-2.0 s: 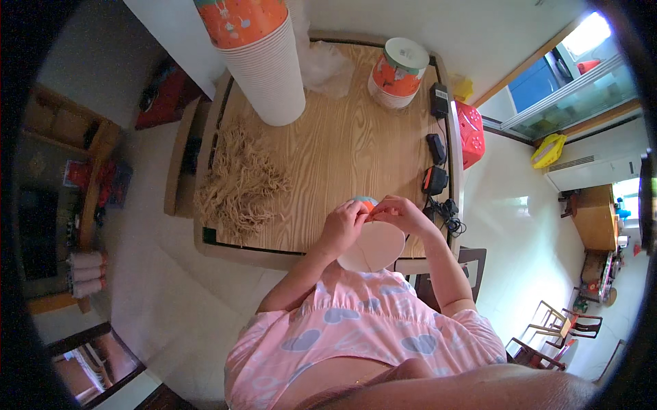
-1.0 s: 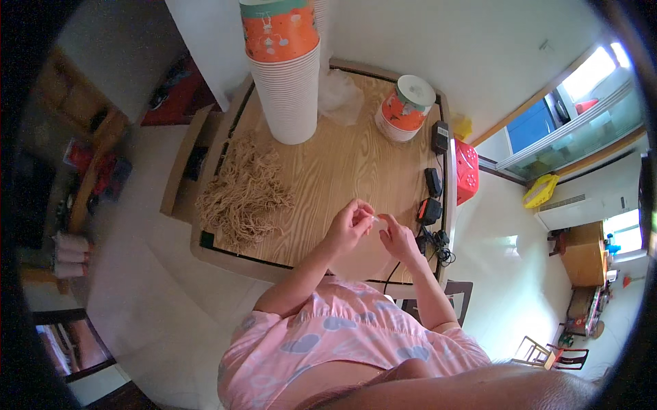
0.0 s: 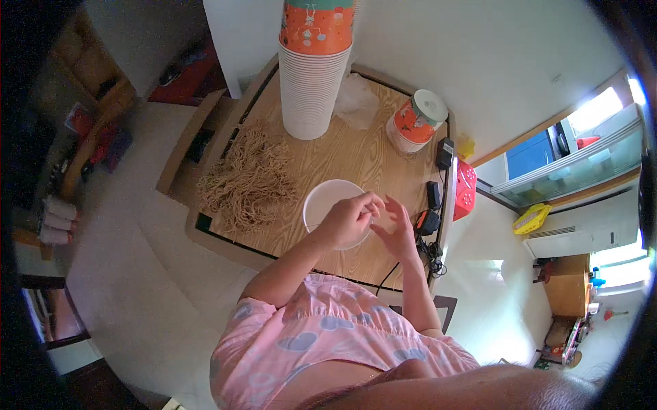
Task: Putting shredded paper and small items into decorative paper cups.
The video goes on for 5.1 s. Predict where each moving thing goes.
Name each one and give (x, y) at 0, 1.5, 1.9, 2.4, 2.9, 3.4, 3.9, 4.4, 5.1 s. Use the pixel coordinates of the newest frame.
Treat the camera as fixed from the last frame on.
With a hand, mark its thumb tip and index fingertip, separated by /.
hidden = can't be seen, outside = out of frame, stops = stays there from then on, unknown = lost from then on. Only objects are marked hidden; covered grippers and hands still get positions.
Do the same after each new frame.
orange paper cup with twine handle: (338, 214) (378, 246) (377, 233) (371, 233) (380, 223) (457, 125) (444, 102) (435, 106) (427, 115)
left hand: (367, 214)/(376, 206) (356, 246)/(357, 230) (348, 230)/(353, 209) (354, 228)/(363, 210) (347, 219)/(363, 197) (345, 208)/(343, 188) (340, 212)/(338, 199) stops
right hand: (371, 227)/(386, 199) (412, 223)/(405, 219) (415, 211)/(408, 211) (401, 217)/(399, 217) (418, 221)/(418, 203) (482, 149)/(483, 145) (473, 112)/(473, 106) (463, 112)/(460, 106) (453, 119)/(450, 114)

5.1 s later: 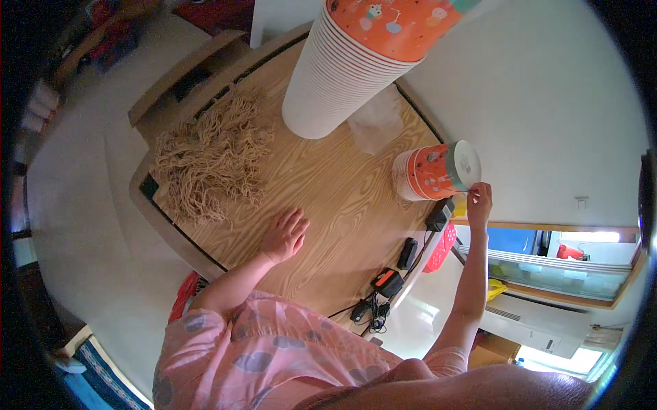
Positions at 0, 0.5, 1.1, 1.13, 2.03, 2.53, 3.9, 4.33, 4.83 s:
right hand: (472, 194)/(473, 188) (470, 195)/(470, 190) (467, 197)/(468, 190) (467, 197)/(468, 190) (456, 201)/(456, 181) (449, 198)/(456, 175) (397, 164)/(400, 161) (409, 161)/(410, 158) (452, 135)/(454, 128)

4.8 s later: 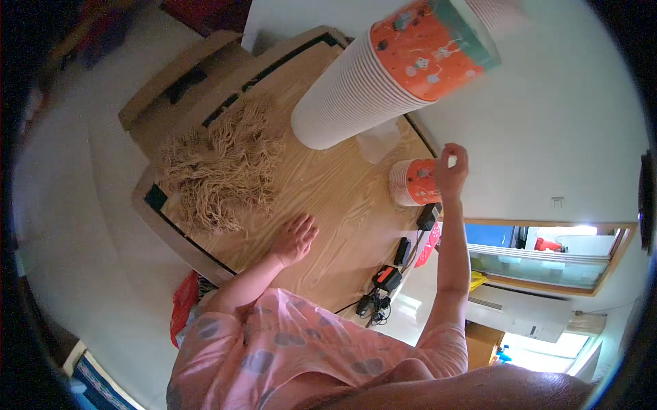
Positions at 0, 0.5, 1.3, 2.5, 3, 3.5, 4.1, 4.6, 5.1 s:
orange paper cup with twine handle: (426, 180) (426, 180) (431, 179) (432, 177) (431, 172) (441, 170) (450, 167) stops
short stack of orange paper cups: (406, 183) (406, 183) (406, 184) (405, 181) (404, 177) (416, 174) (424, 171) stops
left hand: (310, 243)/(316, 229) (305, 237)/(309, 227) (391, 190)/(388, 191) (393, 192)/(395, 188) (388, 188)/(388, 187) (396, 180)/(401, 184) (408, 179)/(410, 180) (404, 183)/(403, 184) (402, 166)/(388, 157)
right hand: (446, 152)/(448, 147) (465, 160)/(475, 149) (438, 195)/(447, 186) (443, 193)/(446, 192) (442, 182)/(443, 180) (462, 172)/(462, 170) (471, 166)/(470, 164) stops

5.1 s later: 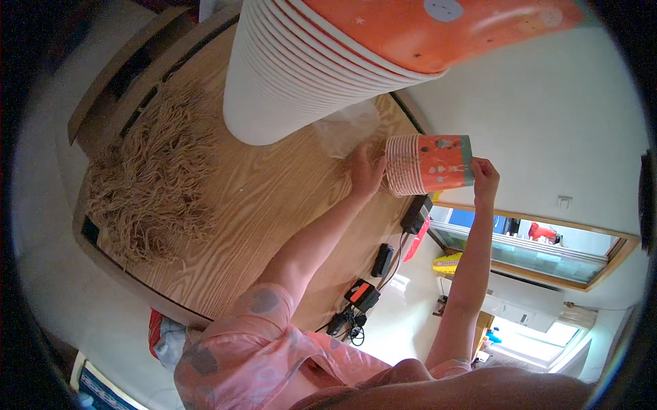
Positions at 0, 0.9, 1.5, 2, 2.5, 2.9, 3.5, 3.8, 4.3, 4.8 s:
orange paper cup with twine handle: (446, 162) (426, 167) (429, 173) (427, 182) stops
short stack of orange paper cups: (411, 164) (392, 167) (392, 170) (387, 179) stops
orange paper cup: (447, 26) (447, 26) (447, 26) (447, 26) (447, 26) (447, 26) outside outside outside outside
left hand: (385, 158)/(366, 146) (380, 193)/(381, 200) (383, 199)/(384, 202) (380, 205)/(381, 209) (368, 227)/(369, 230) unknown
right hand: (473, 163)/(472, 161) (438, 170)/(440, 168) (439, 176)/(441, 176) (392, 224)/(394, 212) (377, 228)/(387, 209) (389, 224)/(390, 214) unknown

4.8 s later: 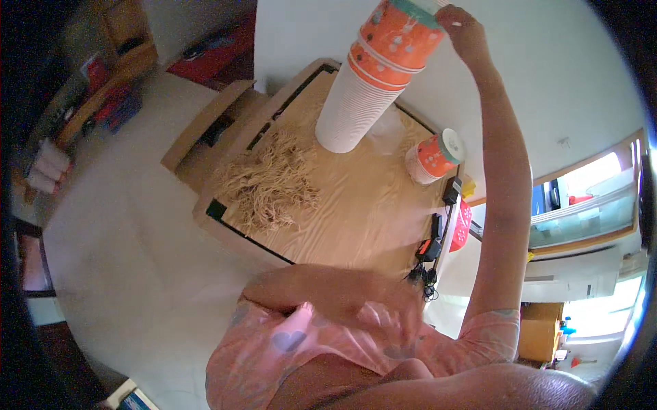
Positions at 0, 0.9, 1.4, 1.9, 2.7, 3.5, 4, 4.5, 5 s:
orange paper cup: (402, 31) (392, 41) (393, 39) (397, 164) (355, 228) (378, 217) stops
left hand: (397, 348)/(410, 343) (388, 102)/(388, 89) (385, 98)/(382, 88) (363, 165)/(353, 147) (329, 232)/(324, 213) (276, 277)/(272, 262) (228, 325)/(222, 323) (263, 255)/(261, 255) (269, 188)/(264, 188)
right hand: (441, 23)/(440, 18) (428, 28)/(427, 24) (436, 20)/(436, 19) (445, 175)/(446, 172) (515, 344)/(498, 355) (516, 336)/(497, 346) (422, 333)/(417, 332) (370, 290)/(365, 274) (373, 251)/(369, 246)

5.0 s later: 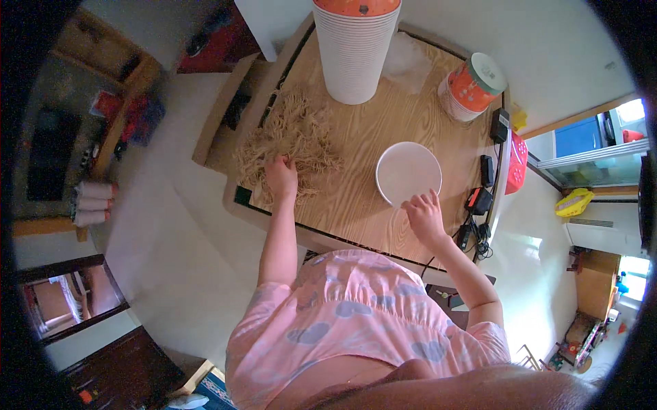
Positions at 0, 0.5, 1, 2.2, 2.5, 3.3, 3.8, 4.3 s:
orange paper cup: (409, 175) (409, 175) (409, 175) (409, 175) (409, 175) (409, 175) (411, 174) (390, 206)
piece of brown twine: hidden (275, 169) (358, 210) (390, 210) (382, 216) (387, 214) (402, 185) (399, 182)
left hand: (291, 160)/(286, 162) (290, 176)/(288, 175) (359, 216)/(357, 214) (379, 215)/(380, 212) (375, 219)/(375, 218) (381, 218)/(381, 213) (408, 188)/(405, 186) (402, 182)/(399, 181)
right hand: (411, 213)/(406, 208) (370, 226)/(369, 216) (371, 205)/(361, 206) (409, 211)/(403, 205) (394, 222)/(395, 209) (392, 216)/(395, 218) (428, 156)/(436, 145) (418, 199)/(413, 179)

